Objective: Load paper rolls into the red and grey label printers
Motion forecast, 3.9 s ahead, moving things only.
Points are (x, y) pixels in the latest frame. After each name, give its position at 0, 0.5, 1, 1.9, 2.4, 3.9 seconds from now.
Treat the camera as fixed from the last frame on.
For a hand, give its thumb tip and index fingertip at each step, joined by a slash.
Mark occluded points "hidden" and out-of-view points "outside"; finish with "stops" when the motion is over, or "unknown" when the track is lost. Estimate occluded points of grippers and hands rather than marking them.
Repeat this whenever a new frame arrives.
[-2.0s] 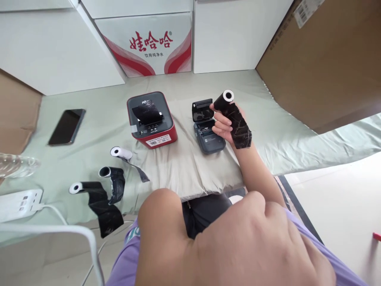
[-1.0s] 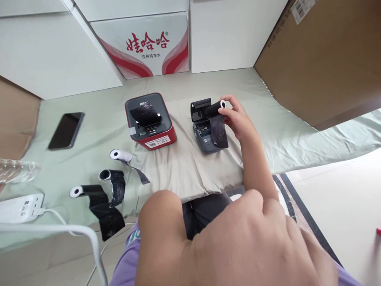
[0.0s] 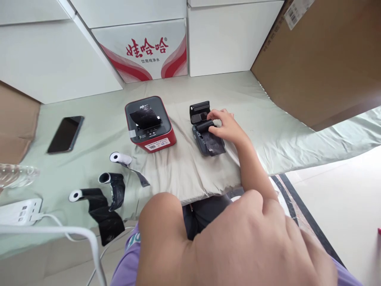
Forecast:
right hand: (210, 129)/(207, 122) (209, 129)/(203, 124) (210, 111)/(210, 101) (212, 106)/(205, 109) (209, 106)/(208, 111) (212, 131)/(209, 125)

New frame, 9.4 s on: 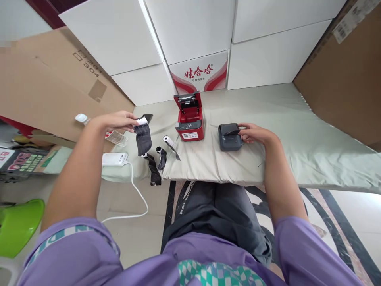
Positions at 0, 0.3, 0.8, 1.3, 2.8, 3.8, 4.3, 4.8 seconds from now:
paper roll with black tail: (142, 123) (134, 132) (130, 139) (137, 146) hidden (140, 149) stops
black paper roll with wide tail: (149, 158) (149, 158) (149, 158) (149, 158) hidden (189, 116) stops
left hand: (139, 126)/(141, 124) (135, 134)/(135, 129) (131, 142)/(133, 138) (135, 148)/(141, 145) unknown

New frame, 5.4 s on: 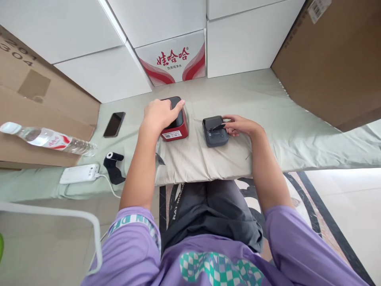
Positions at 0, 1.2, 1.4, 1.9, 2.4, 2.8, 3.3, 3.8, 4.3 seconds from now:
black paper roll with greyish tail: hidden hidden hidden hidden hidden (214, 125) (214, 122) (213, 107) (114, 150)
left hand: (182, 101)/(172, 114) (203, 148)/(206, 133) (203, 148)/(206, 133) (204, 147)/(206, 133) (203, 146)/(205, 132) (202, 146)/(203, 133) (203, 145)/(204, 132) stops
right hand: (219, 127)/(217, 122) (220, 128)/(216, 122) (220, 129)/(216, 123) (221, 134)/(215, 124) (220, 111)/(226, 118) (218, 121)/(216, 119) (219, 125)/(215, 120) (215, 107)/(214, 105) (118, 149)/(104, 147)

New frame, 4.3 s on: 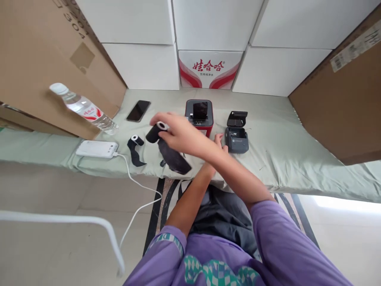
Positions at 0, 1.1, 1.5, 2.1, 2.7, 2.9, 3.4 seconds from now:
black paper roll with greyish tail: (157, 132) (148, 150) stops
thin black paper roll: hidden (159, 137) (223, 141) (251, 137) (236, 129) stops
right hand: (163, 132)/(152, 127) (165, 137)/(158, 128) (224, 143)/(222, 141) (254, 133)/(244, 132) (240, 131)/(234, 125) (238, 132)/(233, 126) (241, 124)/(236, 127)

